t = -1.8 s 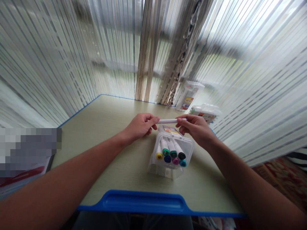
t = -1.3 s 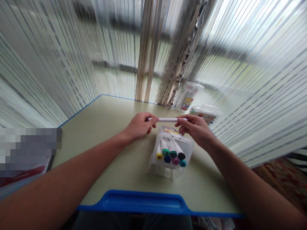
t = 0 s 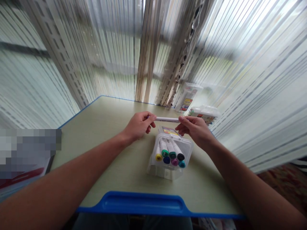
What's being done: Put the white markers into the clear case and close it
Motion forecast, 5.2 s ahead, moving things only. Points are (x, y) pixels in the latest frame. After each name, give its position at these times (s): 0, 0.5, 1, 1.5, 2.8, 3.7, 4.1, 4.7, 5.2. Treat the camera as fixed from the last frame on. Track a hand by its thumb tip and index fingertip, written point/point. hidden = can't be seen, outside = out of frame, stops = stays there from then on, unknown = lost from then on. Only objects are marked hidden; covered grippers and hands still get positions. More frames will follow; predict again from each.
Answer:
left hand: (157, 117)/(156, 122) (157, 115)/(154, 123) (159, 118)/(159, 119) (157, 116)/(158, 116) (160, 117)/(156, 115) (162, 123)/(155, 118) (165, 124)/(161, 118) (159, 125)/(155, 122) (158, 118)/(155, 115)
right hand: (179, 117)/(177, 125) (179, 120)/(176, 119) (180, 118)/(178, 121) (178, 120)/(176, 116) (180, 121)/(179, 116) (181, 122)/(178, 118) (176, 126)/(174, 124) (175, 128)/(175, 122) (179, 122)/(179, 117)

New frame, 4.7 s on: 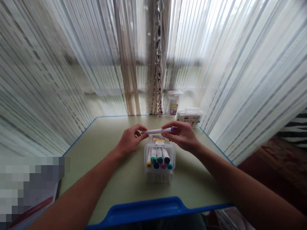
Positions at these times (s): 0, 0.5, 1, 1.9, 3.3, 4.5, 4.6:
white marker with purple cap: (157, 131) (157, 126) (162, 134) (178, 162) (150, 150) (161, 142) (164, 139)
clear plastic marker case with hinged lid: (160, 157) (160, 157) (160, 157) (160, 157) (160, 157) (160, 151) (162, 148)
left hand: (150, 135)/(147, 133) (147, 130)/(146, 127) (144, 127)/(146, 123) (147, 132)/(149, 127) (149, 132)/(147, 129) (149, 132)/(156, 136) (149, 132)/(157, 133)
right hand: (162, 136)/(162, 130) (165, 130)/(165, 125) unknown

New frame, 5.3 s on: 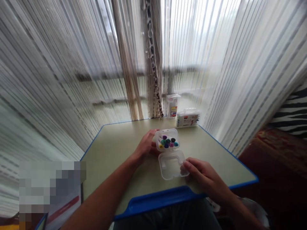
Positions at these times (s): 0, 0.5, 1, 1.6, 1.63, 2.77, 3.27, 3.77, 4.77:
white marker with purple cap: (165, 137) (165, 136) (155, 135) hidden hidden hidden hidden hidden hidden
clear plastic marker case with hinged lid: (167, 143) (169, 139) (161, 130) (156, 130) (156, 131) (161, 129) (163, 128) (163, 129) (162, 133)
left hand: (155, 131)/(160, 132) (155, 131)/(160, 132) (164, 141)/(160, 124) unknown
right hand: (184, 162)/(184, 176) (187, 151)/(183, 148) (182, 118)/(175, 120) (153, 105)/(157, 111) (152, 107)/(155, 112) (166, 139)/(168, 111) (165, 137)/(168, 111) (166, 137)/(168, 112) (168, 133)/(167, 116)

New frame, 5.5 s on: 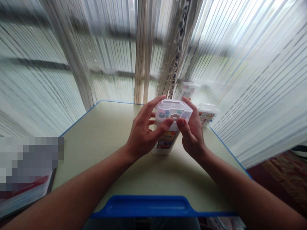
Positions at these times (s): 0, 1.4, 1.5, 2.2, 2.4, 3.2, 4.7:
clear plastic marker case with hinged lid: (171, 123) (165, 107) (165, 108) (165, 111) (162, 113) (163, 115) (164, 114)
left hand: (171, 122)/(165, 99) (162, 122)/(159, 109) (162, 122)/(158, 109) (161, 118)/(159, 106) (161, 116)/(163, 112) (162, 118)/(160, 114) (158, 115)/(162, 116)
right hand: (178, 121)/(181, 100) (162, 129)/(162, 114) (162, 129)/(161, 115) (162, 130)/(162, 116) (164, 130)/(158, 118) (164, 134)/(160, 122) (170, 131)/(161, 120)

